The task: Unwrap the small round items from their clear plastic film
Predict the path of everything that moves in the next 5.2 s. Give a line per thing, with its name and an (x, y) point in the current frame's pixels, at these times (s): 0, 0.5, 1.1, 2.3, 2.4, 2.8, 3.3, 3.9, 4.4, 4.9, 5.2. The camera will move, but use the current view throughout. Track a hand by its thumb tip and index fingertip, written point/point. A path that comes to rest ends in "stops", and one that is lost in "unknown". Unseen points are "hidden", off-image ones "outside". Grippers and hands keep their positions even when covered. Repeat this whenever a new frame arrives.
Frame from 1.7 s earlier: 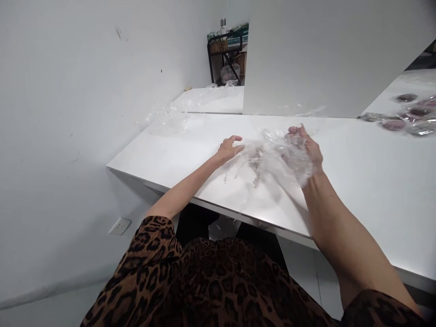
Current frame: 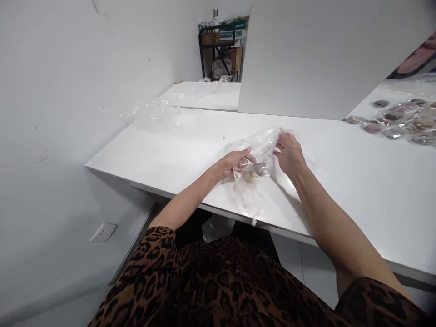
clear plastic film sheet: (255, 163) (243, 161) (222, 89) (190, 146) (192, 146) (188, 151) (191, 148) (217, 165) (220, 181) (181, 123) (164, 97)
small packet of round items: (257, 170) (254, 172) (234, 157) (230, 151) (233, 154) (281, 169) hidden hidden hidden hidden hidden
left hand: (256, 147)/(252, 160) (228, 118)/(238, 120) (211, 50)/(231, 35) (155, 135)/(158, 127) (155, 135)/(159, 127) (159, 131)/(163, 125) (159, 130)/(165, 127) (214, 160)/(209, 166) (217, 182)/(222, 165) unknown
right hand: (275, 130)/(277, 136) (270, 135)/(278, 142) (267, 141)/(268, 144) (215, 157)/(226, 152) (216, 159)/(229, 154) (265, 164)/(276, 165) unknown

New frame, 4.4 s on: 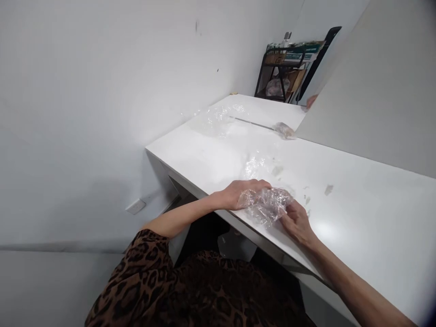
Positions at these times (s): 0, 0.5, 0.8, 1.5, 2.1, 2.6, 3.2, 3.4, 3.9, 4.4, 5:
clear plastic film sheet: (264, 200) (237, 132) (226, 104) hidden hidden hidden hidden hidden hidden hidden hidden
clear plastic film sheet: (284, 131) (284, 131) (284, 131) (298, 125) (296, 170) (314, 178) (315, 176) (313, 180) (307, 198) (305, 201) (294, 194)
small packet of round items: (286, 132) (286, 132) (286, 132) (293, 126) (292, 172) (307, 183) (299, 185) (297, 183) (290, 189) (288, 183) (291, 174)
right hand: (268, 202)/(267, 198) (272, 196)/(271, 185) (272, 195)/(270, 184) (275, 189)/(270, 186) (295, 175)/(305, 168) (352, 163)/(346, 171) (350, 162)/(339, 169) (348, 167)/(347, 172) (322, 177)/(332, 176) (334, 170)/(338, 169) (310, 183)/(319, 170)

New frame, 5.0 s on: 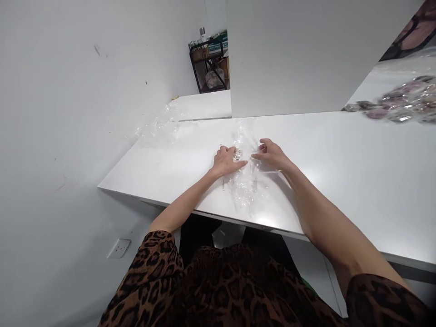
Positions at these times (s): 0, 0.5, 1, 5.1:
clear plastic film sheet: (245, 171) (234, 162) (249, 155) hidden
left hand: (247, 160)/(236, 146) (224, 155)/(222, 148) (221, 148)/(222, 147) unknown
right hand: (253, 157)/(257, 142) (257, 141)/(265, 141) (281, 119)/(281, 129) (251, 169)/(253, 161)

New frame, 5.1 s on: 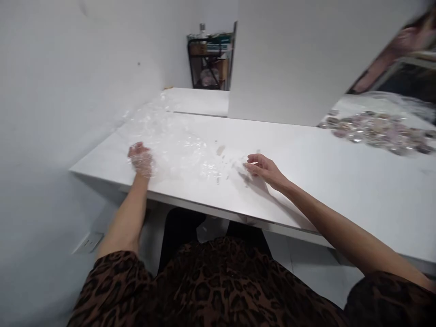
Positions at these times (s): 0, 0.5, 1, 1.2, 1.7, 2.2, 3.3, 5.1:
clear plastic film sheet: hidden (180, 166) (156, 110) (147, 90) (191, 110) (191, 110) hidden hidden
clear plastic film sheet: hidden (215, 117) (215, 117) (215, 117) (218, 116) (223, 136) (239, 139) (241, 154)
small packet with a tan round item: hidden hidden (212, 113) (212, 113) (218, 113) (226, 128) hidden (241, 153)
small packet with a brown round item: hidden hidden (212, 116) (212, 116) (218, 127) (223, 137) hidden (239, 165)
right hand: (244, 165)/(246, 159) (191, 181)/(192, 168) (216, 173)/(216, 170) (217, 173)/(215, 172) (219, 172)/(215, 173) (232, 157)/(230, 154) (249, 139)/(248, 146) unknown

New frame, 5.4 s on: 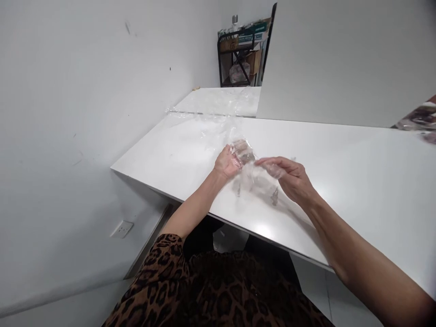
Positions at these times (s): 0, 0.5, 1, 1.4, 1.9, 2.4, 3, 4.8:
clear plastic film sheet: (251, 168) (249, 170) (262, 187) (263, 192) (267, 156) (268, 126) (222, 139) (172, 115)
small packet with a tan round item: (240, 147) (229, 143) (254, 154) (270, 157) (266, 157) (272, 163) (271, 170) (271, 170)
small packet with a brown round item: (246, 157) (238, 155) (257, 171) (271, 170) (265, 172) (269, 172) (264, 186) (264, 186)
left hand: (232, 145)/(243, 142) (216, 142)/(225, 139) (248, 149)/(254, 151) (250, 137)/(257, 136) (259, 78)/(265, 84) outside outside (177, 110)/(179, 111)
right hand: (267, 168)/(262, 167) (272, 178)/(267, 172) (270, 159)/(274, 149) (276, 155)/(275, 151) (277, 150)/(276, 156) (282, 148)/(279, 159) (291, 146)/(293, 141) (281, 166)/(280, 163)

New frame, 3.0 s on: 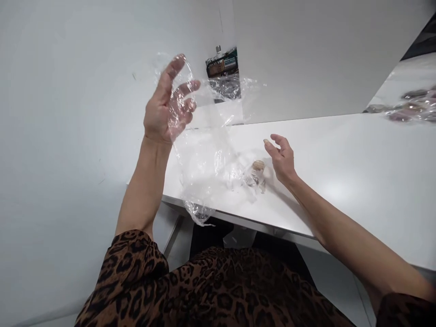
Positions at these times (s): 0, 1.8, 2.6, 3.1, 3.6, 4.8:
clear plastic film sheet: (208, 145) (173, 134) (169, 136) stops
small packet with a tan round item: (258, 166) (258, 166) (266, 159) (259, 156) (264, 159) hidden
small packet with a brown round item: (253, 180) (253, 180) (251, 178) (258, 166) (263, 168) hidden
left hand: (167, 72)/(182, 59) (176, 130)/(178, 130) (258, 183)/(250, 176) (257, 151)/(252, 155) (261, 158)/(266, 153) (256, 152)/(262, 159)
right hand: (264, 142)/(268, 138) (264, 161)/(265, 158) (260, 159)/(270, 159) (262, 148)/(263, 158) (260, 152)/(267, 158) (398, 121)/(409, 122)

